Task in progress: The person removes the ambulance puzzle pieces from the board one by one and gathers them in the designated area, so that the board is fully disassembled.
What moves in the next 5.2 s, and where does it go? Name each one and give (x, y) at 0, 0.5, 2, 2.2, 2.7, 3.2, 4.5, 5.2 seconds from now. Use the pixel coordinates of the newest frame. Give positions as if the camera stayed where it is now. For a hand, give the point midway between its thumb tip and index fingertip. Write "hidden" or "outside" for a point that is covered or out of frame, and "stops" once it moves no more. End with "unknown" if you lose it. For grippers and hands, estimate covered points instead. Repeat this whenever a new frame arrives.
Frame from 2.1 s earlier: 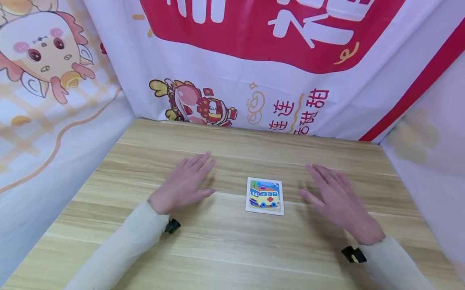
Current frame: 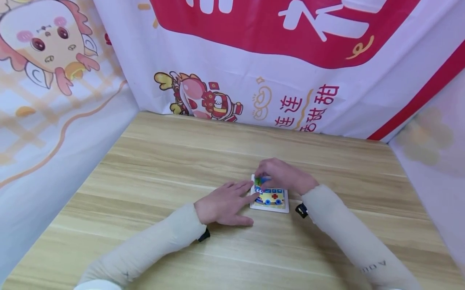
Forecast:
green puzzle piece: (259, 182) (258, 181) (259, 183) (259, 183) (259, 183) (259, 183) (259, 185) (294, 175)
right hand: (254, 186) (253, 185) (253, 186) (253, 186) (256, 184) (256, 184) (256, 182) (293, 171)

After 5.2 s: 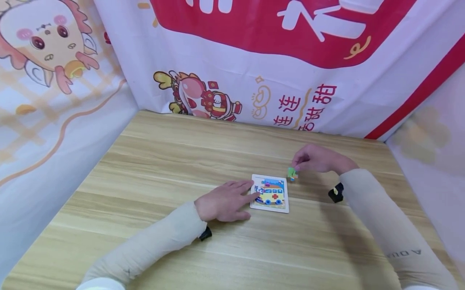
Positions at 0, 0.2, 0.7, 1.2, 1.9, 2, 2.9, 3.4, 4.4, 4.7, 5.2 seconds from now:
green puzzle piece: (292, 173) (299, 175) (300, 174) (301, 175) hidden hidden hidden hidden hidden hidden (302, 178)
right hand: (291, 169) (298, 170) (297, 171) (298, 171) (275, 173) (269, 177) (261, 187) (261, 186) (261, 185) (261, 184) (264, 182)

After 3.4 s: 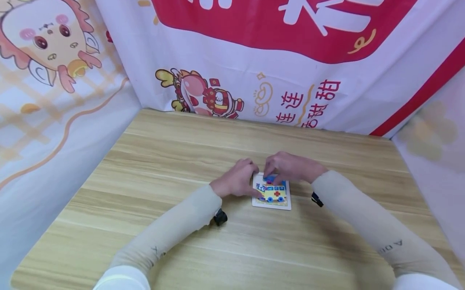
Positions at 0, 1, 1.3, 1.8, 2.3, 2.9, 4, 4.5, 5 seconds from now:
left hand: (257, 184) (257, 182) (257, 182) (257, 182) (257, 182) (259, 188) (270, 210) stops
right hand: (263, 183) (263, 183) (263, 182) (266, 179) (265, 180) (267, 179) (268, 179) (269, 179) (273, 178)

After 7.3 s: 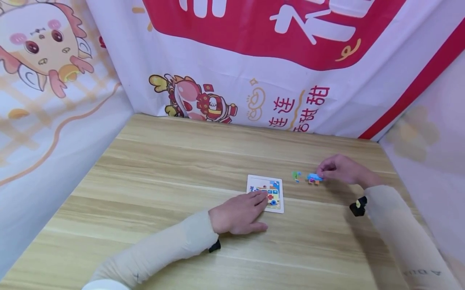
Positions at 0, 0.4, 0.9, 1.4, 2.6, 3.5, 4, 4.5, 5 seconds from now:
right hand: (315, 175) (310, 173) (308, 172) (276, 179) (269, 185) (272, 181) (272, 182) (273, 182) (278, 178)

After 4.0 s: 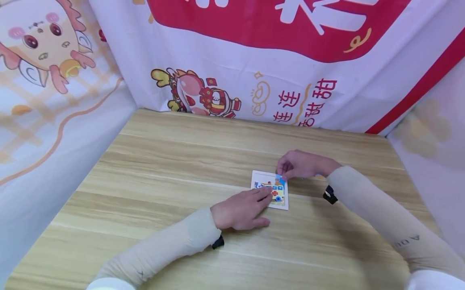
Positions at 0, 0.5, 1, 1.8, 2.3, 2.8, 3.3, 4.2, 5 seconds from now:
blue and orange corner puzzle piece: (280, 180) (282, 180) (285, 176) (331, 171) (333, 174) stops
right hand: (277, 178) (278, 178) (283, 174) (327, 167) (328, 169) (325, 171) (323, 170) (263, 182) (256, 188)

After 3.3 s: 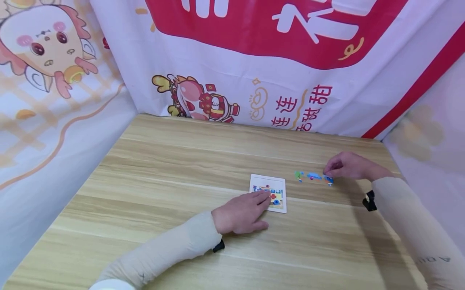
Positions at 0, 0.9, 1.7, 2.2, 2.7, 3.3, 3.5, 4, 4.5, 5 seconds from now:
left hand: (266, 212) (258, 219) stops
right hand: (320, 174) (261, 186) (254, 191) (255, 191) (258, 189) (259, 189) (259, 190) (255, 187) stops

